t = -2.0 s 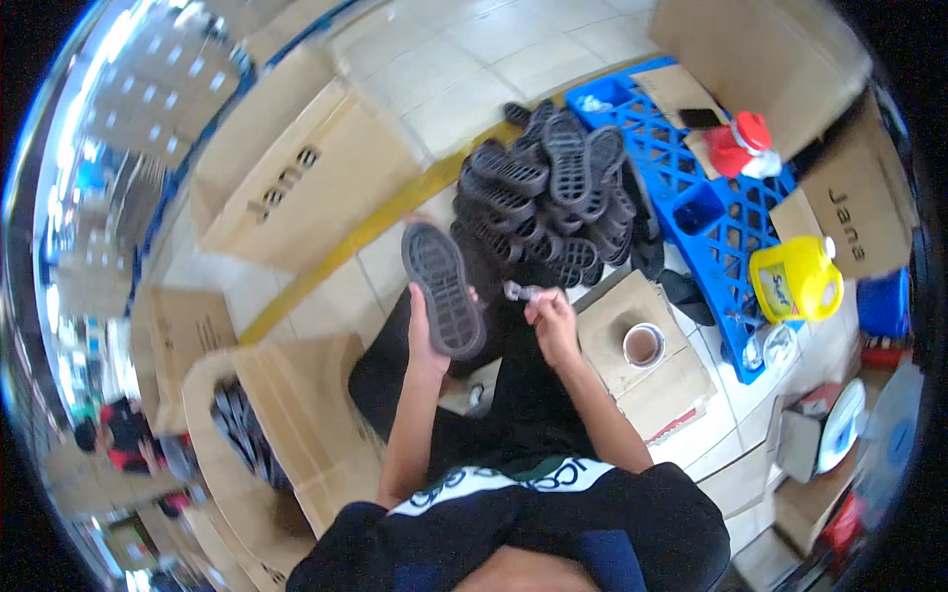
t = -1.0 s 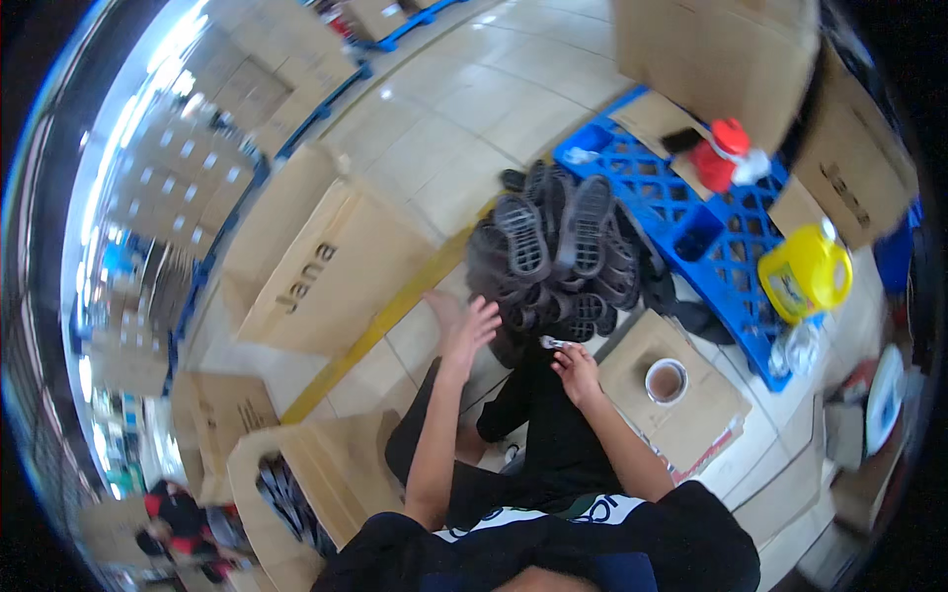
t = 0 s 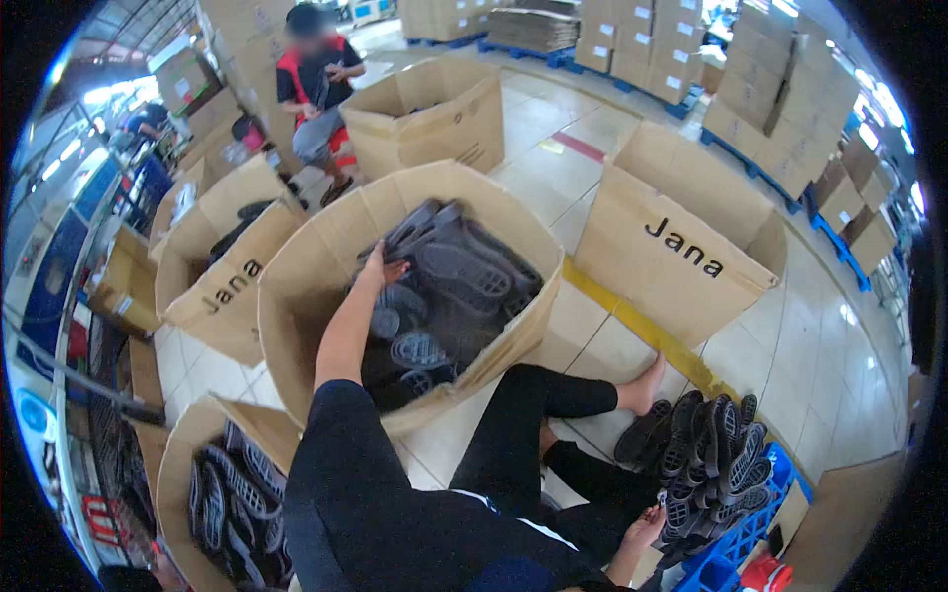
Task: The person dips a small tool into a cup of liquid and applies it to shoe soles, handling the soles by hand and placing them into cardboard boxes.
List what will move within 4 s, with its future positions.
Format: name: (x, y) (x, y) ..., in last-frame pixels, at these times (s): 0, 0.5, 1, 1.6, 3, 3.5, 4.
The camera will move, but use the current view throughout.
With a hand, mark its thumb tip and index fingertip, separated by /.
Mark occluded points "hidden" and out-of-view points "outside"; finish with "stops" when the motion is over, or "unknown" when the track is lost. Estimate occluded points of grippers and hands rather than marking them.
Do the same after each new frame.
small metal applicator tool with swab: (661, 502) (646, 498) (653, 523) (597, 590) outside outside (671, 433)
dark rubber shoe sole: (406, 237) (367, 228) (358, 259) (606, 512) (614, 509) (622, 504) (621, 458)
left hand: (402, 238)/(416, 250) (375, 234)/(381, 238) (359, 234)/(382, 234) (612, 492)/(612, 499) (615, 493)/(618, 501) (622, 475)/(635, 500) (610, 439)/(629, 459)
right hand: (668, 521)/(664, 517) (650, 521)/(648, 521) (649, 533)/(649, 530) (600, 591)/outside outside outside (680, 449)/(672, 444)

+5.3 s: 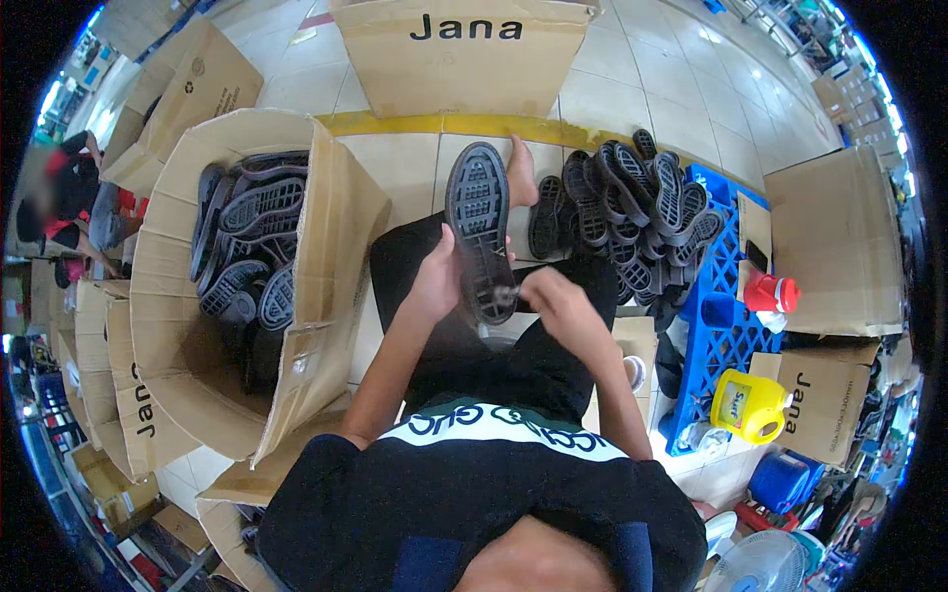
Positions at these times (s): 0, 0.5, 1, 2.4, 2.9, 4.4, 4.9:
small metal applicator tool with swab: (508, 295) (522, 172) (530, 175) (484, 235) (495, 306) (584, 288) (585, 289)
dark rubber shoe sole: (481, 232) (501, 251) (499, 245) (487, 231) (471, 231) (560, 211) (646, 199)
left hand: (444, 221)/(493, 221) (464, 234)/(515, 240) (465, 234)/(513, 242) (444, 224)/(483, 221) (432, 221)/(480, 219) (600, 184)/(622, 214) (688, 183)/(682, 207)
right hand: (532, 288)/(533, 284) (544, 191)/(543, 176) (541, 193)/(548, 183) (504, 252)/(506, 239) (526, 327)/(516, 314) (590, 301)/(585, 301) (593, 299)/(588, 298)

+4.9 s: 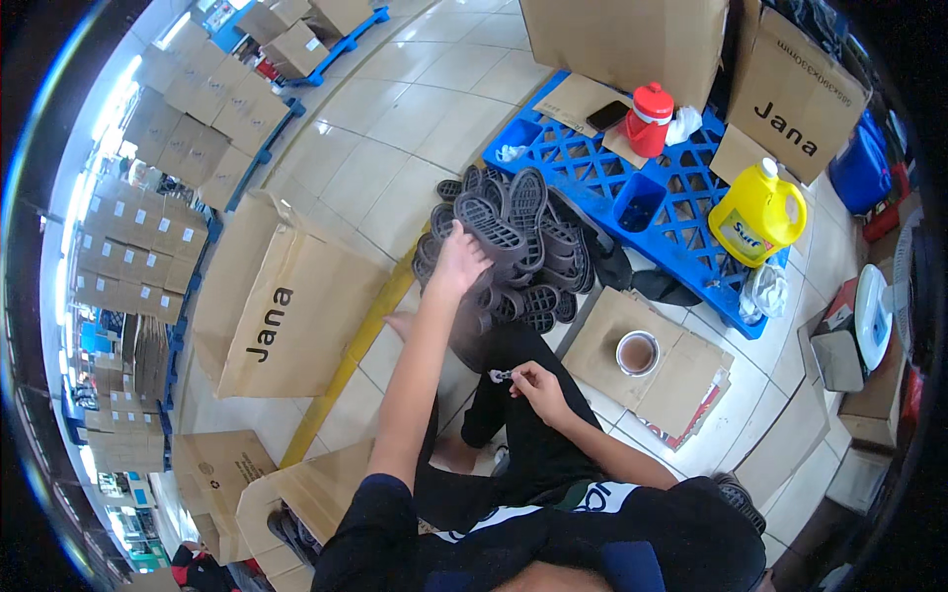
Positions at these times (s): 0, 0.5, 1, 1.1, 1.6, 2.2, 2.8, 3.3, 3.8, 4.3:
small metal applicator tool with swab: (502, 376) (503, 374) (516, 359) (511, 363) (515, 361) (513, 360) (602, 333) (649, 351) (657, 349) (682, 349)
dark rubber shoe sole: hidden hidden hidden hidden (416, 580) outside (435, 492) (473, 445) (467, 449) (465, 451)
left hand: (451, 218)/(483, 225) (339, 475)/(335, 462) (397, 582)/outside (410, 580)/outside outside outside (348, 456)/(360, 463) (430, 436)/(481, 411) (427, 449)/(475, 424) (431, 449)/(474, 424)
right hand: (515, 374)/(513, 376) (516, 370)/(514, 372) (528, 356)/(526, 356) (525, 361)/(523, 361) (527, 360)/(526, 360) (526, 357)/(524, 358) (615, 337)/(614, 336) (650, 348)/(655, 350) (657, 347)/(662, 348) (685, 346)/(691, 348)

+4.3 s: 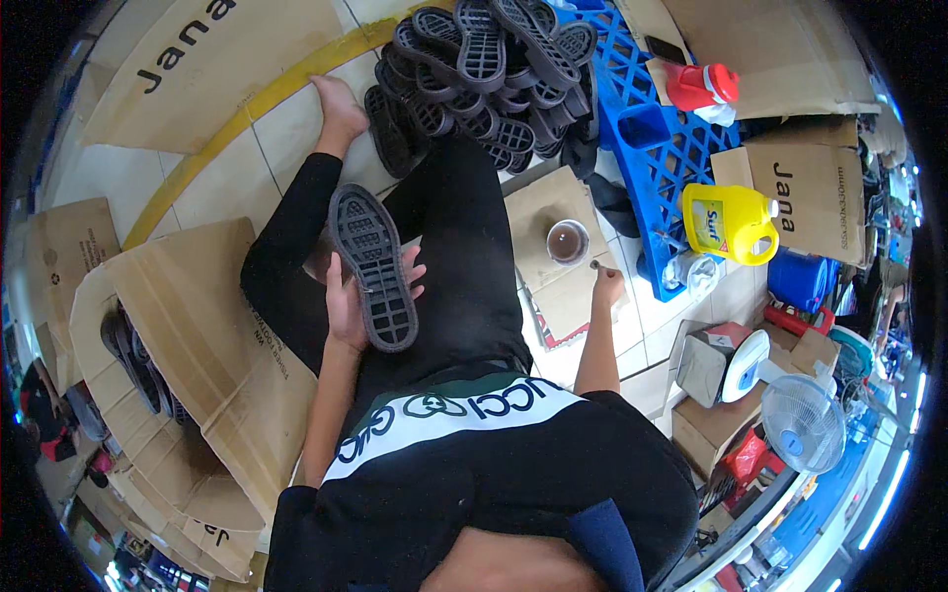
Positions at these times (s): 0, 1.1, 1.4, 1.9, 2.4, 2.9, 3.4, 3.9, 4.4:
small metal applicator tool with swab: (597, 266) (308, 161) (304, 182) (333, 286) (300, 184) (234, 164) (287, 203) (332, 292) (245, 280)
dark rubber shoe sole: (373, 268) (335, 244) (337, 245) (289, 237) (298, 238) (300, 245) (289, 248) (250, 252) (241, 270)
left hand: (331, 253)/(395, 237) (292, 247)/(363, 217) (291, 246)/(360, 218) (249, 243)/(302, 204) (248, 243)/(313, 201) (257, 247)/(318, 212) (243, 250)/(299, 209) (216, 263)/(262, 219) (204, 280)/(238, 230)
right hand: (602, 266)/(605, 272) (334, 152)/(326, 166) (327, 168)/(325, 175) (351, 278)/(351, 271) (334, 186)/(323, 174) (269, 169)/(252, 158) (318, 209)/(312, 200) (366, 292)/(355, 284) (268, 284)/(260, 274)

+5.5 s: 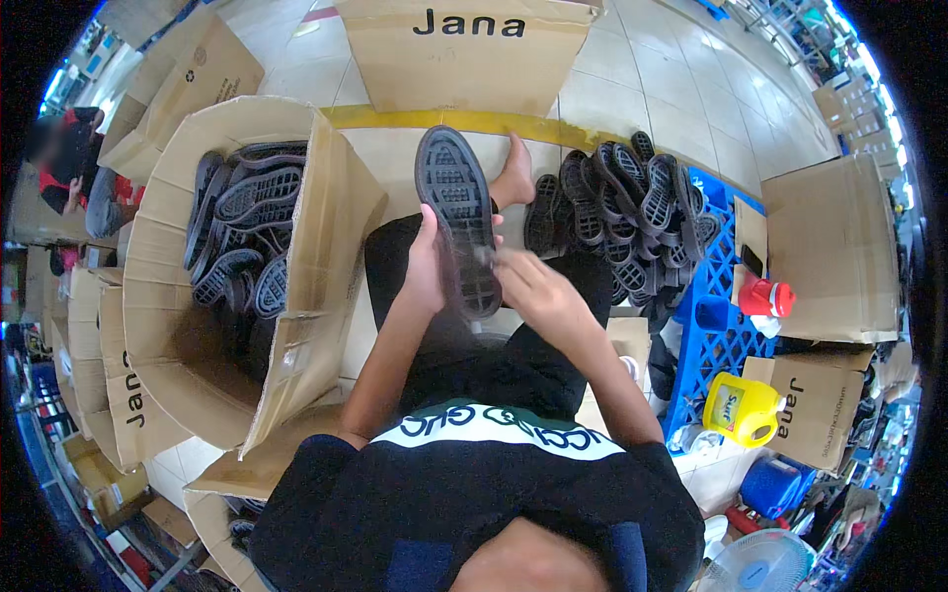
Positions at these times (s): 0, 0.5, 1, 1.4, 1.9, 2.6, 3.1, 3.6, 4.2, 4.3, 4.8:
small metal applicator tool with swab: (487, 258) (505, 277) (573, 281) (582, 275) hidden hidden hidden (573, 270) (579, 276) stops
dark rubber shoe sole: (459, 222) (495, 226) (550, 244) (709, 231) (692, 355) (642, 308) (649, 314) (730, 173) (546, 186) (547, 199) (545, 201)
left hand: (426, 203)/(487, 202) (451, 204)/(509, 210) (500, 208)/(537, 233) (683, 182)/(693, 225) (684, 343)/(666, 355) (644, 298)/(629, 303) (644, 298)/(631, 292) (688, 136)/(688, 147) (518, 187)/(514, 187) (523, 214)/(516, 214) (460, 249)/(459, 228)
right hand: (512, 289)/(506, 272) (523, 308)/(523, 296) (582, 286)/(581, 287) (591, 285)/(588, 284) (588, 282)/(586, 277) (589, 277)/(584, 272) (578, 272)/(576, 268) (584, 278)/(581, 278) (587, 280)/(584, 279) stops

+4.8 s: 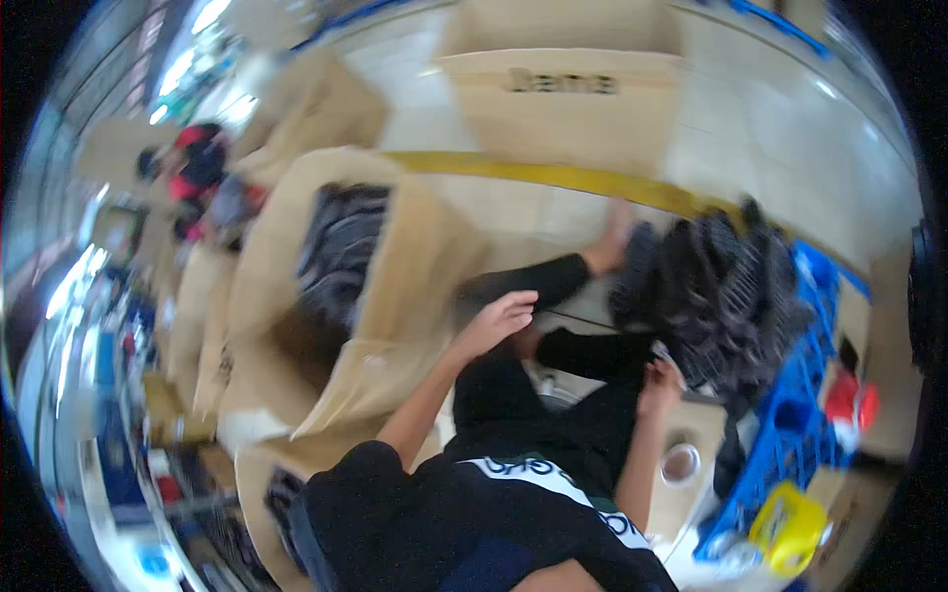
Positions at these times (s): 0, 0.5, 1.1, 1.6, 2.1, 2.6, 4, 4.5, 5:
small metal applicator tool with swab: (661, 352) (667, 354) (672, 368) (673, 488) (677, 477) (683, 476) (669, 345) (619, 288) (586, 301)
dark rubber shoe sole: hidden hidden hidden (313, 350) (223, 342) (525, 327) (565, 343) stops
left hand: (524, 315)/(530, 294) (371, 249)/(363, 247) (633, 209)/(667, 240) (345, 294)/(394, 312) (249, 369)/(254, 346) (511, 384)/(530, 342) (530, 343)/(575, 358) (532, 354)/(579, 356) (520, 334)/(571, 351)
right hand: (667, 365)/(665, 360) (675, 374)/(673, 365) (678, 383)/(677, 378) (678, 483)/(675, 483) (680, 483)/(679, 484) (687, 480)/(685, 482) (684, 362)/(675, 354) (643, 301)/(632, 299) (608, 308)/(601, 308)

